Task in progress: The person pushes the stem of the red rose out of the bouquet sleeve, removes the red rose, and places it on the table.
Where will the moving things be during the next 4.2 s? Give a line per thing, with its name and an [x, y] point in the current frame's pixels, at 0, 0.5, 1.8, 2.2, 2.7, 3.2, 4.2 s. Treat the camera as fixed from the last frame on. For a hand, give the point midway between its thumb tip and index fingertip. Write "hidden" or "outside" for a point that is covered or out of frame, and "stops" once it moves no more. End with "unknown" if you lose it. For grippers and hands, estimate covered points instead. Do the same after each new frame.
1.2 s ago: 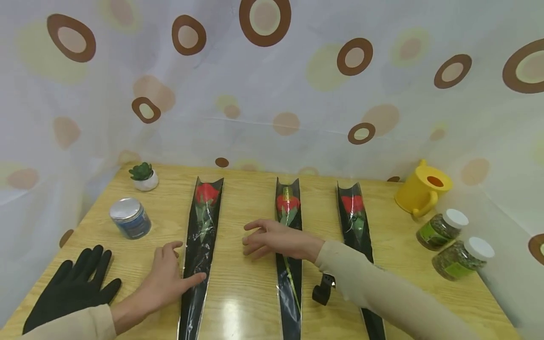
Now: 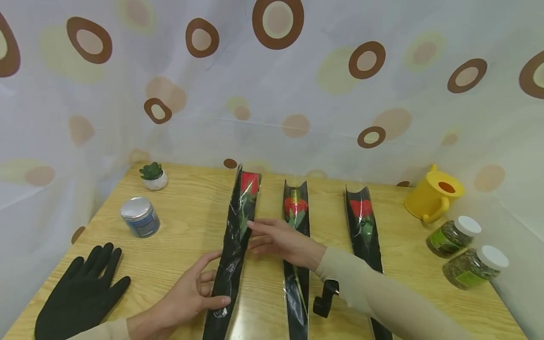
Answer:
red rose with green stem: [245, 208] [297, 209] [324, 171] [332, 161] [349, 150] [350, 146] [341, 132]
black plastic bouquet sleeve: [232, 257] [268, 247] [292, 211] [299, 213] [308, 210] [303, 212] [293, 220]
left hand: [237, 269] [236, 305] [276, 261] [281, 271] [274, 288] [279, 275] [272, 288]
right hand: [259, 219] [301, 198] [296, 209] [306, 198] [326, 184] [316, 197] [305, 207]

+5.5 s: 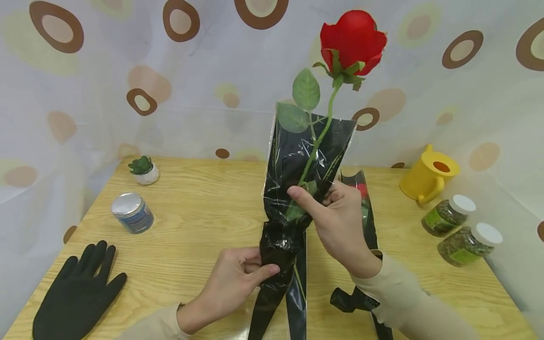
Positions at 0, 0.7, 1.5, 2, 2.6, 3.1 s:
red rose with green stem: [323, 134] [311, 123] [337, 129] [322, 140] [331, 161] [361, 152]
black plastic bouquet sleeve: [286, 217] [278, 221] [283, 227] [273, 235] [264, 240] [256, 250]
left hand: [287, 260] [280, 259] [273, 260] [256, 262] [256, 261] [243, 256]
right hand: [299, 193] [292, 207] [300, 183] [305, 181] [327, 162] [376, 136]

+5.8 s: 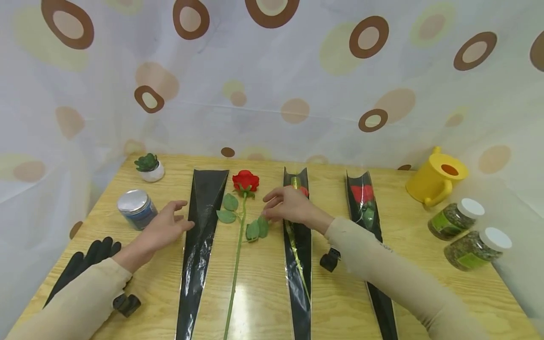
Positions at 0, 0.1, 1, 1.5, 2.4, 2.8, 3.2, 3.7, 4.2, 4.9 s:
red rose with green stem: [302, 193] [302, 193] [302, 193] [295, 207] [326, 176] [341, 172] [362, 162] [363, 157] [374, 147] [398, 138]
black bouquet sleeve with gold print: [298, 252] [298, 252] [298, 252] [300, 251] [304, 216] [310, 208] [314, 201] [308, 198] [322, 192] [330, 195]
left hand: [201, 209] [206, 206] [288, 258] [295, 257] [281, 245] [288, 242] [297, 236] [303, 229] [310, 231] [298, 241]
right hand: [270, 205] [278, 201] [313, 205] [304, 216] [334, 174] [334, 174] [324, 182] [308, 199] [326, 180] [345, 176]

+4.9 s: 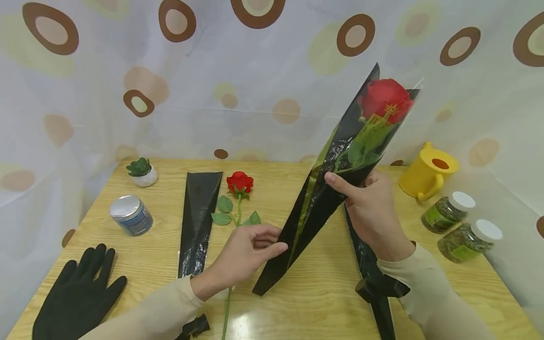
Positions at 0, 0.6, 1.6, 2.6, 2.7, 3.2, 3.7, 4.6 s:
red rose with green stem: [366, 144] [366, 141] [372, 129] [362, 157] [361, 158] [345, 150] [320, 137] [338, 157]
black bouquet sleeve with gold print: [323, 194] [319, 194] [319, 190] [312, 218] [311, 219] [309, 220] [298, 227] [305, 237]
left hand: [293, 241] [293, 240] [298, 239] [292, 242] [294, 244] [308, 235] [301, 228] [308, 245]
right hand: [337, 175] [327, 169] [320, 188] [344, 161] [346, 159] [321, 177] [309, 187] [332, 178]

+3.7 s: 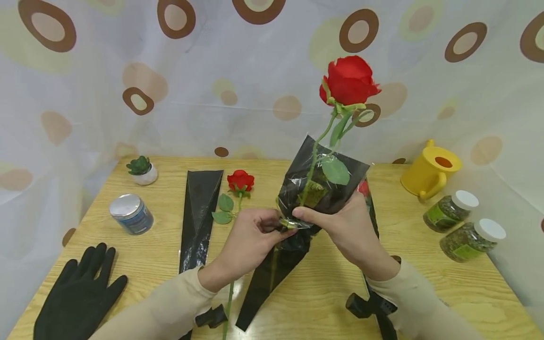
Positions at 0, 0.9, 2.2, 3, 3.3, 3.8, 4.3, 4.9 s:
red rose with green stem: [323, 137] hidden [469, 121] [315, 231] [310, 230] [315, 230] [317, 222] [317, 222]
black bouquet sleeve with gold print: [299, 227] hidden [287, 240] [284, 246] [285, 247] [289, 248] [289, 250] [289, 220]
left hand: [303, 228] [310, 245] [280, 215] [276, 198] [277, 198] [289, 202] [292, 196] [351, 231]
right hand: [310, 187] [334, 178] [472, 115] [325, 220] [322, 220] [325, 226] [332, 215] [367, 198]

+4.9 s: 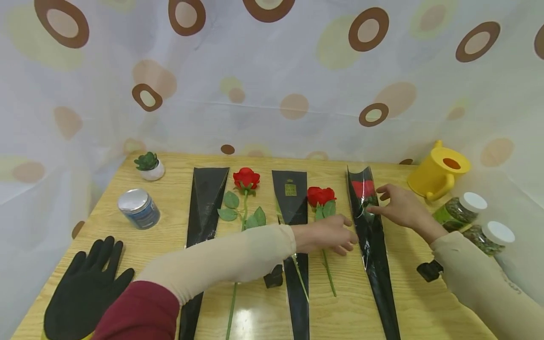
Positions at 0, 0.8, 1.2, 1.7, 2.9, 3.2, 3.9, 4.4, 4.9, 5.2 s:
red rose with green stem: [366, 205] [372, 209] [400, 182] [425, 188] [433, 163] [450, 157] [471, 142] [455, 135] [426, 123] [438, 115]
black plastic bouquet sleeve: [373, 248] [378, 250] [381, 216] [393, 213] hidden hidden hidden [420, 167] [388, 179] [402, 176]
left hand: [357, 231] [374, 254] [370, 233] [342, 256] [355, 239] [345, 252] [326, 266] [333, 252] [338, 247] [325, 266]
right hand: [374, 198] [373, 217] [387, 192] unknown

